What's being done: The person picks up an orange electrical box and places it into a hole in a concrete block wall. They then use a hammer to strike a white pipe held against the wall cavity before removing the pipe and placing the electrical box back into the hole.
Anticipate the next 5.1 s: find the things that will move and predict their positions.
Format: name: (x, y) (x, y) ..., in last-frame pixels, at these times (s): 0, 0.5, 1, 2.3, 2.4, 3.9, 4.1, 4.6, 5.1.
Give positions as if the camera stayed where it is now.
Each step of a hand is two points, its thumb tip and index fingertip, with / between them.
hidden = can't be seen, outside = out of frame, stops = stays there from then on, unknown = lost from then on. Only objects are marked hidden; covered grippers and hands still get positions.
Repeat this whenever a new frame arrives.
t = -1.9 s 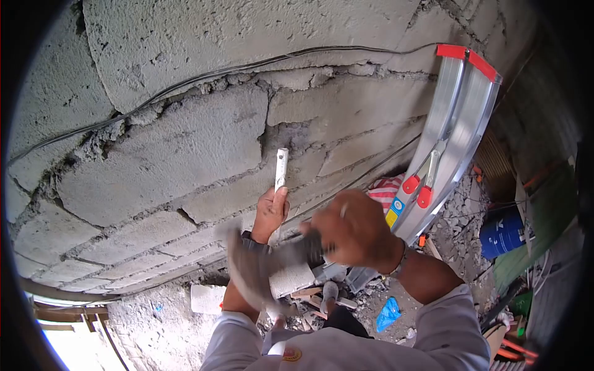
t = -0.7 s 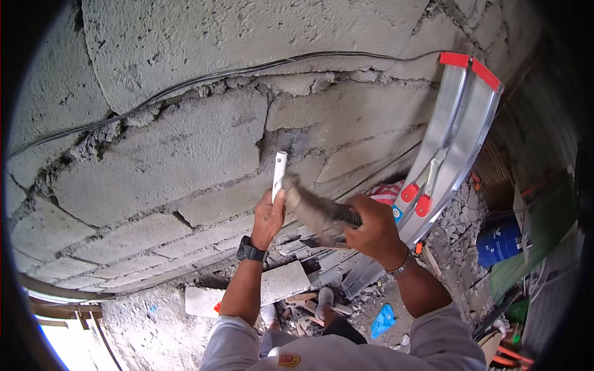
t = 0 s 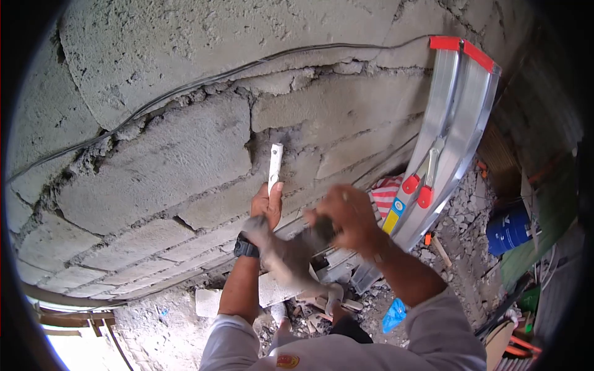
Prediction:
claw hammer: (295, 252) (294, 186) (312, 216) (361, 236) (358, 236) (418, 174) (331, 169) (370, 172) (374, 208)
white pipe with nail: (275, 167) (278, 162) (275, 167) (289, 176) (287, 174) (299, 148) (302, 148) (316, 149) (279, 192)
left hand: (277, 186)/(279, 197) (284, 190)/(280, 193) (276, 186)/(275, 191) (288, 198)/(273, 203) (286, 196)/(270, 202) (294, 167)/(271, 177) (295, 169)/(273, 174) (313, 169)/(287, 178) (272, 216)/(252, 217)
right hand: (322, 215)/(322, 201) (320, 194)/(324, 186) (335, 223)/(338, 210) (350, 255)/(358, 260) (348, 255)/(356, 259) (382, 182)/(384, 191) (325, 181)/(330, 189) (356, 185)/(357, 195) (365, 224)/(369, 225)

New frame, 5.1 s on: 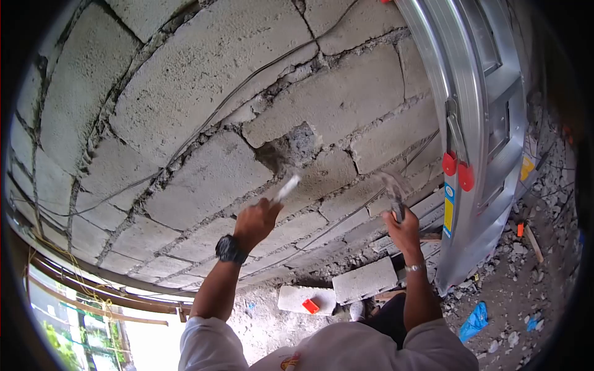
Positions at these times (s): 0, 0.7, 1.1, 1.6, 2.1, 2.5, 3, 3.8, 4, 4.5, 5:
claw hammer: (396, 197) (375, 241) (371, 222) (332, 219) (305, 192) (306, 217) (301, 175) (348, 217) (344, 207) (329, 187) (363, 196)
white pipe with nail: (287, 189) (293, 181) (287, 172) (285, 175) (281, 174) (282, 174) (284, 180) (298, 164) (297, 163) (301, 166) (311, 156)
left hand: (280, 208)/(267, 210) (286, 202)/(277, 198) (282, 189)/(271, 187) (283, 189)/(271, 189) (281, 187)/(274, 188) (280, 187)/(276, 191) (287, 186)/(282, 196) (297, 178)/(294, 188) (297, 178)/(294, 186) (300, 179)/(292, 184) (314, 173)/(305, 182)
right hand: (385, 214)/(393, 215) (371, 259)/(379, 258) (363, 238)/(371, 238) (317, 206)/(325, 200) (314, 198)/(318, 187) (309, 206)/(314, 201) (311, 185)/(317, 180) (337, 210)/(342, 205) (329, 198)/(335, 191) (326, 192)/(331, 188) (332, 186)/(338, 180)

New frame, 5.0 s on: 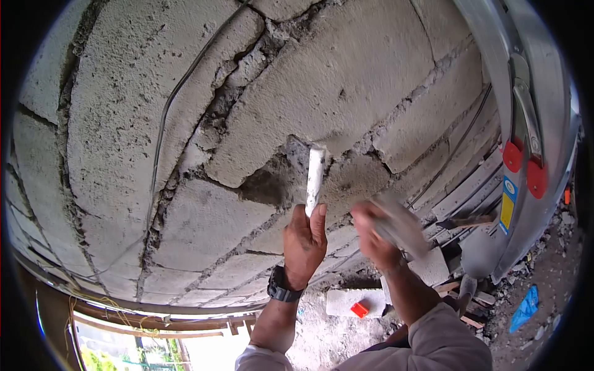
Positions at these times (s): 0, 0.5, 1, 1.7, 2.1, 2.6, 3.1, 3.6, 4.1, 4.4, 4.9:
claw hammer: (397, 230) (353, 187) (380, 190) (354, 189) (471, 280) (344, 180) (419, 259) (419, 258) (406, 265) (398, 215) (342, 187)
white pipe with nail: (315, 181) (313, 178) (312, 177) (308, 176) (309, 177) (307, 182) (331, 241) (309, 232) (294, 210) (294, 204) (305, 202)
left hand: (322, 208)/(313, 219) (323, 205)/(320, 218) (321, 207)/(318, 226) (321, 203)/(317, 220) (319, 199)/(322, 221) (314, 207)/(318, 223) (334, 267)/(323, 270) (308, 260)/(299, 253) (295, 238)/(290, 238) (299, 235)/(289, 243) (315, 224)/(302, 235)
right hand: (352, 221)/(359, 210) (359, 213)/(361, 213) (366, 210)/(371, 198) (381, 230)/(384, 219) (426, 258)/(421, 236) (347, 198)/(354, 184) (396, 280)/(407, 268) (402, 283)/(407, 283) (388, 291)/(396, 288) (361, 243)/(369, 244) (334, 211)/(343, 219)

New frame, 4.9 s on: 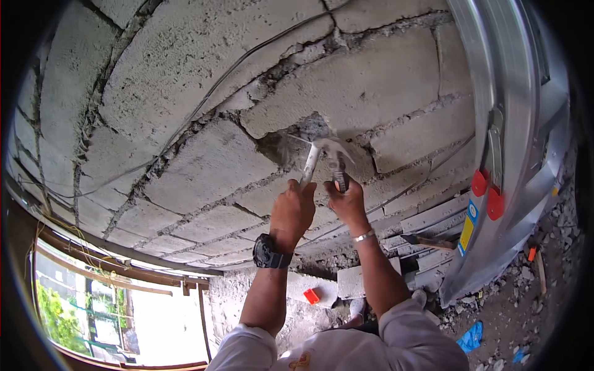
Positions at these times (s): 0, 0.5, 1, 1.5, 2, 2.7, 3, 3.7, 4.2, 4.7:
claw hammer: (339, 165) (353, 166) (381, 249) (363, 219) (288, 160) (309, 191) (383, 258) (359, 262) (360, 267) (379, 263)
white pipe with nail: (310, 166) (290, 166) (299, 209) (286, 177) (257, 174) (276, 189) (303, 239) (301, 181) (344, 209) (356, 267)
left hand: (313, 185)/(299, 193) (294, 192)/(285, 202) (298, 228)/(294, 227) (290, 199)/(294, 206) (264, 190)/(279, 204) (278, 210)/(285, 216) (300, 258)/(298, 258) (299, 203)/(304, 205) (335, 229)/(334, 232) (351, 283)/(356, 291)
right hand: (327, 182)/(332, 191) (340, 189)/(348, 196) (366, 271)/(374, 270) (341, 236)/(347, 235) (269, 186)/(280, 180) (306, 209)/(316, 203) (370, 278)/(381, 280) (348, 284)/(355, 287) (348, 287)/(362, 287) (371, 278)/(375, 286)

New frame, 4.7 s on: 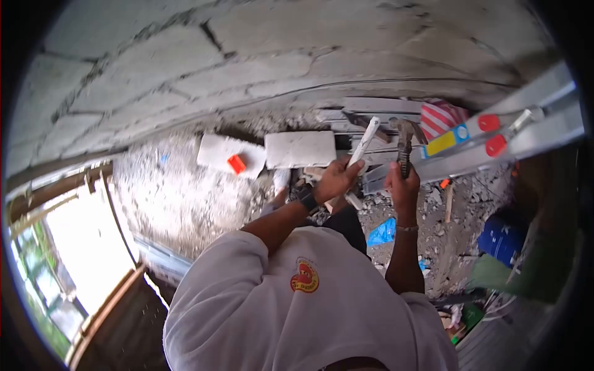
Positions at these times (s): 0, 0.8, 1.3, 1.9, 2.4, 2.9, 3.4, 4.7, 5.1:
claw hammer: (405, 148) (285, 162) (285, 149) (284, 131) stops
white pipe with nail: (364, 143) (293, 168) (283, 147) (300, 151) stops
orange electrical box: (237, 164) (237, 164) (233, 161) (274, 160) (353, 163) (396, 158) (429, 44) outside outside
left hand: (361, 163)/(358, 172) (244, 168)/(235, 174) (242, 158)/(228, 164) (283, 165)/(266, 157) (358, 183)/(355, 152) (397, 33)/outside (365, 97)/(368, 48) outside outside
right hand: (392, 163)/(393, 172) (296, 169)/(298, 160) (298, 152)/(296, 147) (280, 160)/(283, 148) (358, 164)/(362, 155) (416, 168)/(409, 155) (454, 58)/(438, 47) outside outside

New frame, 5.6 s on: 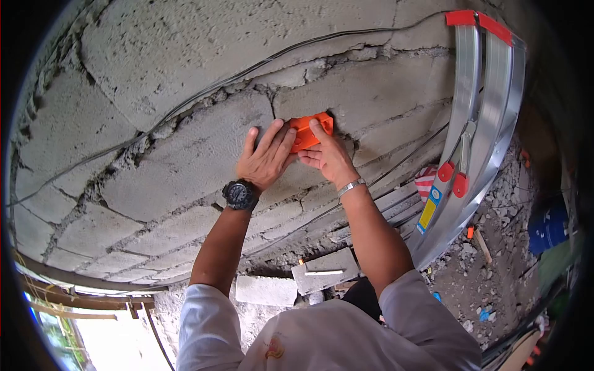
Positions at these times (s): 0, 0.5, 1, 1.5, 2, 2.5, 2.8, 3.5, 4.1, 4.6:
orange electrical box: (309, 132) (306, 132) (306, 132) (309, 131) (310, 131) (319, 141) (328, 143) (308, 132) (312, 128) (312, 129)
left hand: (293, 153)/(291, 129) (268, 168)/(260, 139) (270, 164)/(261, 139) (258, 160)/(256, 139) (252, 166)/(254, 150) (259, 156)/(256, 144) stops
right hand: (313, 120)/(306, 131) (315, 121)/(307, 132) (314, 121)/(306, 132) (317, 120)/(306, 131) (319, 122)/(305, 131) (329, 136)/(320, 141) (341, 140)/(331, 143) (314, 123)/(310, 130) (319, 121)/(315, 128) (318, 120)/(313, 128)

